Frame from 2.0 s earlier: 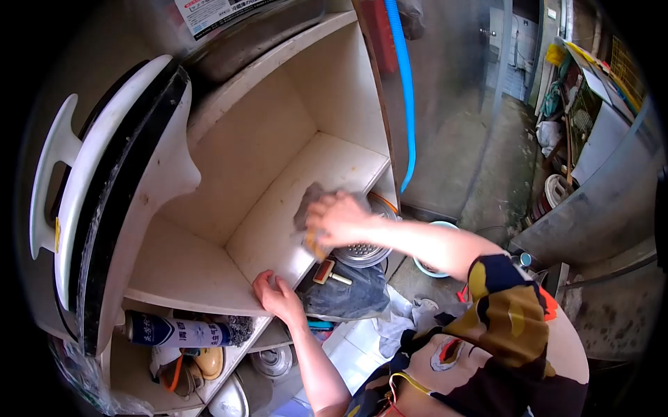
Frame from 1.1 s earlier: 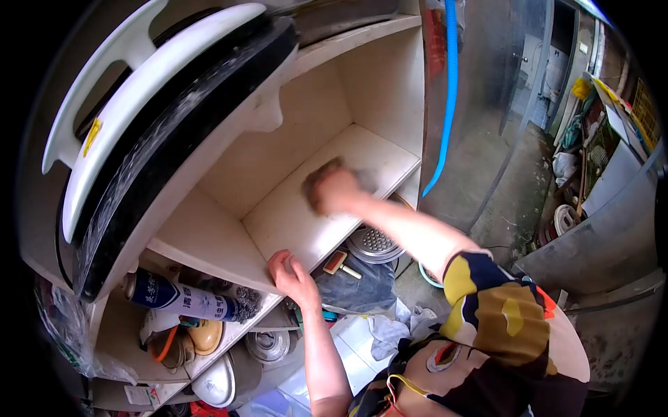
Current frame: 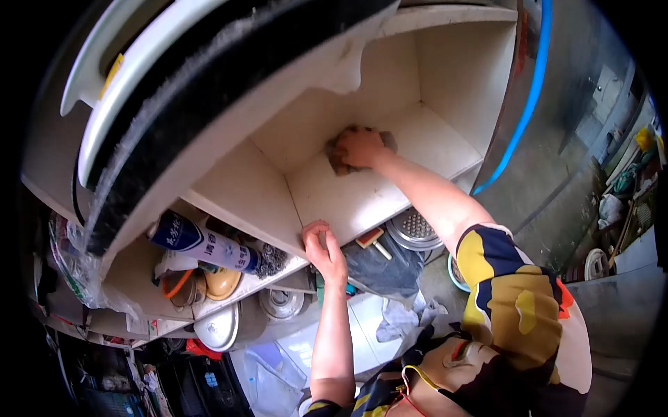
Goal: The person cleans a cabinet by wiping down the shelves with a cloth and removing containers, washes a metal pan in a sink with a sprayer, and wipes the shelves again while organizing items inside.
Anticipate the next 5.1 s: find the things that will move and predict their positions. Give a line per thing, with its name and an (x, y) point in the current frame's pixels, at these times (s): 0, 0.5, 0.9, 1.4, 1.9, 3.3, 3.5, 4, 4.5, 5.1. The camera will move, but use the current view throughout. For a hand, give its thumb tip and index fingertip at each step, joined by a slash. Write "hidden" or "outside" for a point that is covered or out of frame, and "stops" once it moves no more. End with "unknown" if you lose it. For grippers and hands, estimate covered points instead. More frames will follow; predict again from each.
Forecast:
gray and tan cleaning cloth: (355, 149) (366, 191) (343, 192) (345, 239) (333, 218) (376, 193) (435, 133) (451, 174) (401, 161) (410, 160)
left hand: (328, 232)/(326, 230) (317, 287)/(315, 286) (306, 306)/(307, 307) (300, 284)/(300, 285) (328, 259)/(329, 257) (386, 256)/(391, 253) (374, 271)/(379, 270) (372, 277)/(374, 276) (380, 284)/(383, 282) (369, 295)/(371, 293)
right hand: (340, 161)/(339, 153) (369, 218)/(361, 206) (334, 216)/(332, 202) (360, 242)/(343, 236) (335, 248)/(331, 239) (378, 213)/(373, 201) (436, 145)/(436, 133) (454, 188)/(451, 174) (403, 167)/(402, 142) (437, 233)/(440, 235)

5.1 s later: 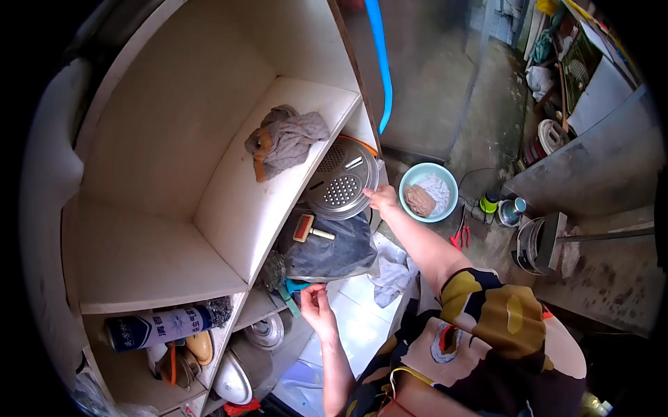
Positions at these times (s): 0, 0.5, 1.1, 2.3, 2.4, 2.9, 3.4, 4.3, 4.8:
round steel grater disc: (339, 179) (337, 189) (380, 215) (448, 198) (452, 196) (471, 161) (478, 189) (488, 188) (494, 187)
round perforated steel steamer plate: hidden (339, 228) (424, 223) (460, 202) (463, 199) (479, 198) (489, 187) (502, 180) (497, 179)
left hand: (322, 290)/(322, 287) (319, 271)/(317, 267) (343, 230)/(334, 218) (415, 189)/(408, 173) (421, 185)/(414, 169) (457, 175)/(461, 161) (478, 217)/(490, 212) (490, 212)/(496, 208) (451, 221)/(459, 212)
right hand: (363, 191)/(369, 190) (372, 194)/(369, 192) (451, 215)/(443, 215) (493, 207)/(485, 202) (497, 204)/(490, 198) (505, 202)/(498, 205) (521, 204)/(512, 200) (524, 203)/(521, 198) (512, 185)/(513, 184)

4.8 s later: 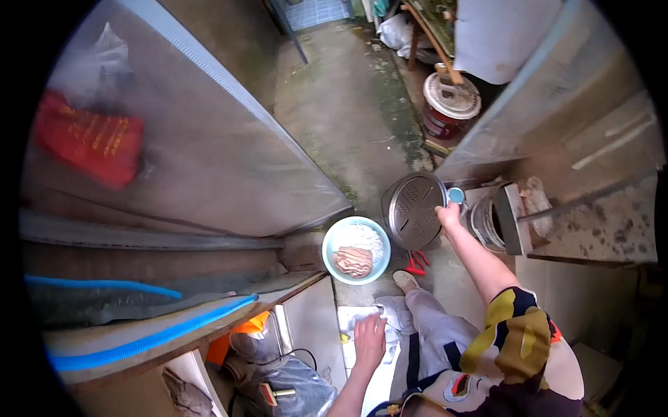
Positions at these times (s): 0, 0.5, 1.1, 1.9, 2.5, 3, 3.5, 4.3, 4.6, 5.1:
round steel grater disc: (416, 211) (375, 166) (298, 173) stops
round perforated steel steamer plate: (413, 212) (364, 165) hidden hidden hidden hidden hidden hidden hidden hidden
orange fabric strip: (235, 334) (235, 334) (235, 334) (236, 333) (246, 393) outside outside (278, 403) (278, 396) (314, 398)
crumpled clear plastic packet: (256, 334) (256, 334) (256, 334) (256, 334) (256, 334) (257, 314) (270, 305) (393, 155) (317, 128) (317, 128)
left hand: (383, 332)/(385, 319) (369, 345)/(368, 335) (364, 360)/(359, 349) outside outside/(276, 401) outside outside outside (307, 416)/(288, 411) outside/(292, 406)
right hand: (434, 208)/(435, 203) (370, 159)/(377, 156) (377, 228)/(375, 230) (260, 332)/(245, 326) (268, 405)/(264, 403) (268, 343)/(253, 333) (274, 339)/(265, 324) (385, 171)/(390, 165) (317, 145)/(324, 129) (332, 342)/(326, 336)

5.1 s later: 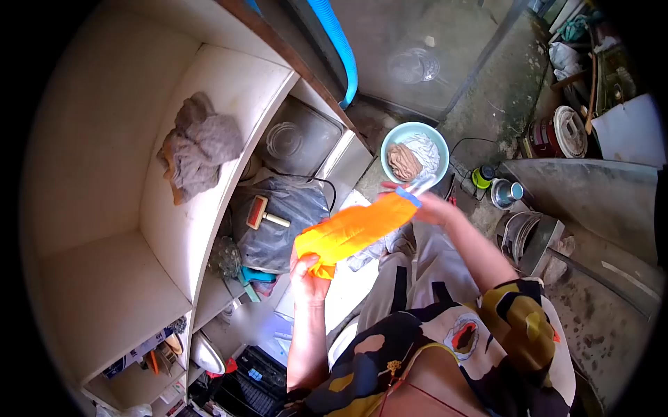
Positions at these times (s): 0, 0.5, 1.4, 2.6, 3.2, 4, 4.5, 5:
orange fabric strip: (350, 231) (348, 241) (464, 196) (421, 58) stops
rectangular metal pan: (300, 140) (300, 140) (300, 140) (300, 140) (303, 143) (302, 143) (330, 162) (343, 168)
small round clear lid: (284, 140) (284, 140) (284, 140) (284, 140) (284, 140) (284, 140) (318, 166) (310, 177)
left hand: (317, 258)/(314, 227) (345, 249)/(346, 234) (392, 253)/(391, 230) (299, 199)/(297, 187) (297, 220)/(295, 202) (302, 216)/(302, 199) (296, 192)/(289, 186) (298, 186)/(298, 183)
right hand: (399, 191)/(384, 187) (354, 297)/(351, 241) (489, 213)/(494, 206) (356, 146)/(350, 143) (297, 140)/(304, 139) (323, 150)/(326, 160) (364, 180)/(365, 184) (378, 188)/(377, 186)

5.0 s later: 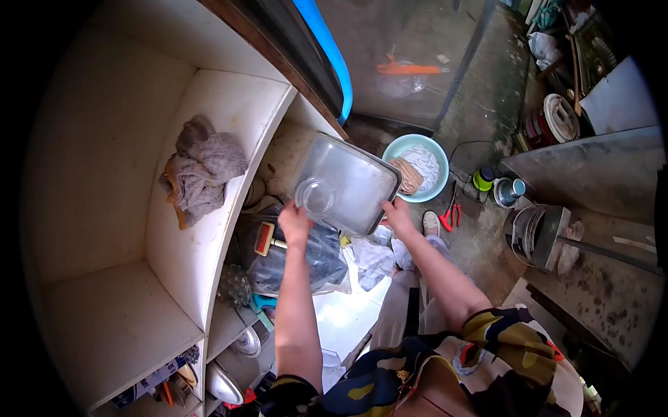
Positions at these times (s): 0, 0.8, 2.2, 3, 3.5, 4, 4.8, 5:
rectangular metal pan: (345, 185) (362, 192) (419, 201) (353, 238) (332, 251) (348, 234) (375, 254) (392, 248)
translucent rectangular plastic lid: hidden hidden (299, 240) (317, 245) (334, 233) (334, 256) (338, 246) (353, 245)
small round clear lid: (314, 197) (290, 217) hidden hidden hidden hidden hidden (292, 213)
left hand: (303, 207)/(303, 204) (280, 217)/(269, 212) (260, 278)/(261, 276) (270, 280)/(271, 277) (290, 278)/(276, 261) (288, 290)/(285, 281) (296, 279)/(291, 267) (307, 278)/(300, 263)
right hand: (382, 201)/(381, 199) (413, 206)/(407, 207) (475, 204)/(454, 203) (420, 212)/(405, 212) (400, 216)/(389, 211) (415, 205)/(403, 210) (448, 237)/(433, 233) (461, 231)/(443, 232)

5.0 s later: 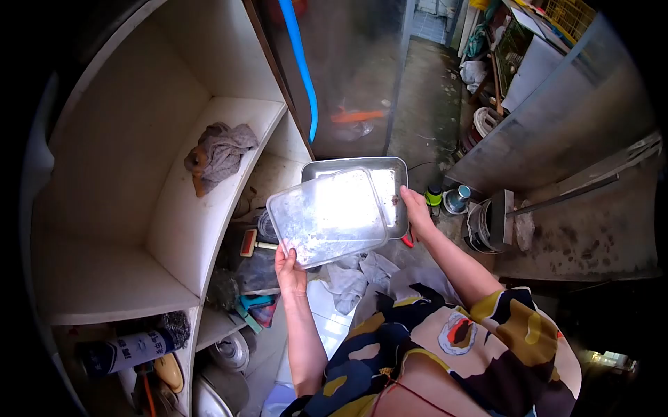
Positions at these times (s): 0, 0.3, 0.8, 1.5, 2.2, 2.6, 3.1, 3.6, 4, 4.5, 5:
rectangular metal pan: (355, 199) (384, 193) (442, 174) (463, 198) (450, 207) (456, 209) (484, 238) (508, 269) (504, 335) (489, 381) (441, 409)
translucent rectangular plastic lid: (327, 218) (393, 200) (470, 215) (451, 197) (448, 205) (457, 208) (485, 238) (508, 269) (505, 335) (489, 382) (441, 410)
left hand: (293, 250)/(286, 239) (351, 246)/(348, 242) (446, 245)/(454, 247) (405, 210)/(402, 197) (397, 207)/(396, 192) (413, 213)/(408, 189) (446, 229)/(447, 207) (486, 243)/(483, 229) (511, 301)/(513, 291) (519, 358)/(515, 354) (495, 399)/(496, 394)
right hand: (403, 187)/(392, 196) (426, 183)/(417, 190) (484, 181)/(472, 187) (503, 218)/(491, 215) (496, 221)/(480, 220) (501, 229)/(484, 226) (499, 268)/(499, 259) (520, 293)/(515, 287) (497, 361)/(493, 355) (472, 398)/(469, 392) outside/(417, 416)

